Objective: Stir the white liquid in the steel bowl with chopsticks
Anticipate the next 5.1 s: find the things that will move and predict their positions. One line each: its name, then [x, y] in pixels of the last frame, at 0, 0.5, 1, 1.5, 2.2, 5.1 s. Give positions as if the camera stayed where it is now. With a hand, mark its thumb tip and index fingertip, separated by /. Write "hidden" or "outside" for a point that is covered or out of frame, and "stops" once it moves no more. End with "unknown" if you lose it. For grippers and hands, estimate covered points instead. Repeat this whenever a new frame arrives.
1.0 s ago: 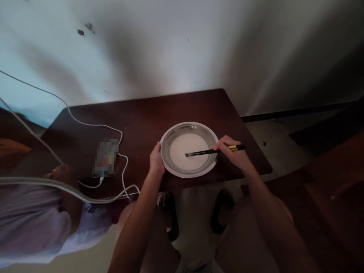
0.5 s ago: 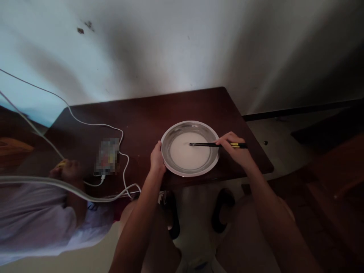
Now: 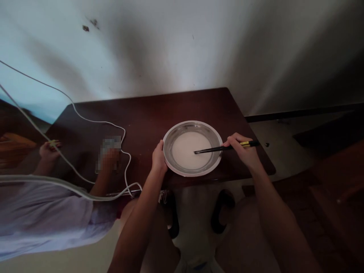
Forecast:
pair of black chopsticks with gold bands: [226, 148] [216, 150] [223, 146] [220, 150] [218, 149] [222, 149]

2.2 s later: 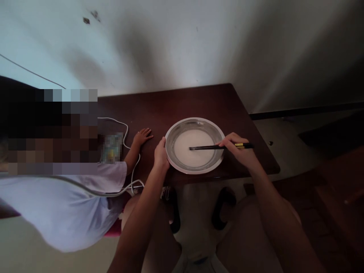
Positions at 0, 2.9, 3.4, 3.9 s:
pair of black chopsticks with gold bands: [221, 147] [226, 147] [220, 145] [232, 143]

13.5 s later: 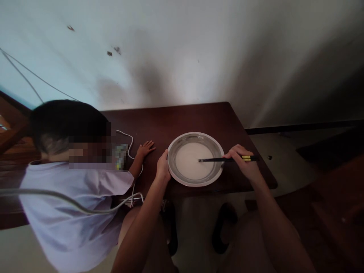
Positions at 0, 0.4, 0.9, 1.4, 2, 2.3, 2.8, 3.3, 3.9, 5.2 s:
pair of black chopsticks with gold bands: [228, 159] [226, 159] [218, 163] [221, 158] [216, 162] [223, 163] [216, 160] [229, 159] [215, 160] [225, 162]
right hand: [226, 153]/[221, 159] [224, 154]/[221, 160] [222, 157]/[218, 162] [222, 156]/[219, 160] [221, 158]/[217, 162] [224, 155]/[221, 161] [221, 157]/[218, 160] [226, 154]/[222, 159] [218, 157]/[215, 160] [224, 154]/[219, 160]

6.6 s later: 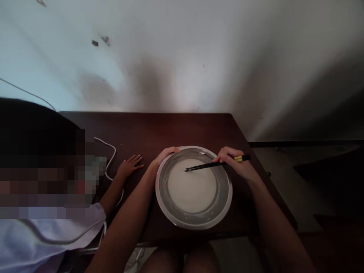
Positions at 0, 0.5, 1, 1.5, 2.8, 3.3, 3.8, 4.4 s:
pair of black chopsticks with gold bands: [218, 163] [223, 169] [211, 174] [229, 168] [223, 165] [232, 168] [219, 174] [229, 171]
right hand: [222, 156]/[223, 165] [223, 157]/[226, 168] [221, 163]/[223, 171] [226, 158]/[228, 168] [227, 158]/[226, 167] [229, 156]/[231, 168] [225, 163]/[226, 172] [228, 160]/[229, 170]

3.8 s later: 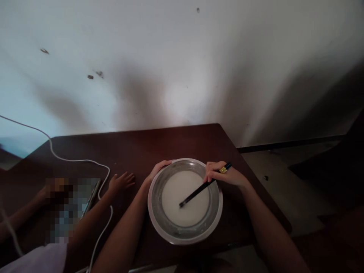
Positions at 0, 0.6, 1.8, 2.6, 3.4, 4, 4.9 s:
pair of black chopsticks with gold bands: [206, 184] [215, 180] [212, 180] [208, 179] [210, 173] [210, 180] [218, 176]
left hand: [140, 185]/[144, 177] [172, 164]/[181, 163] stops

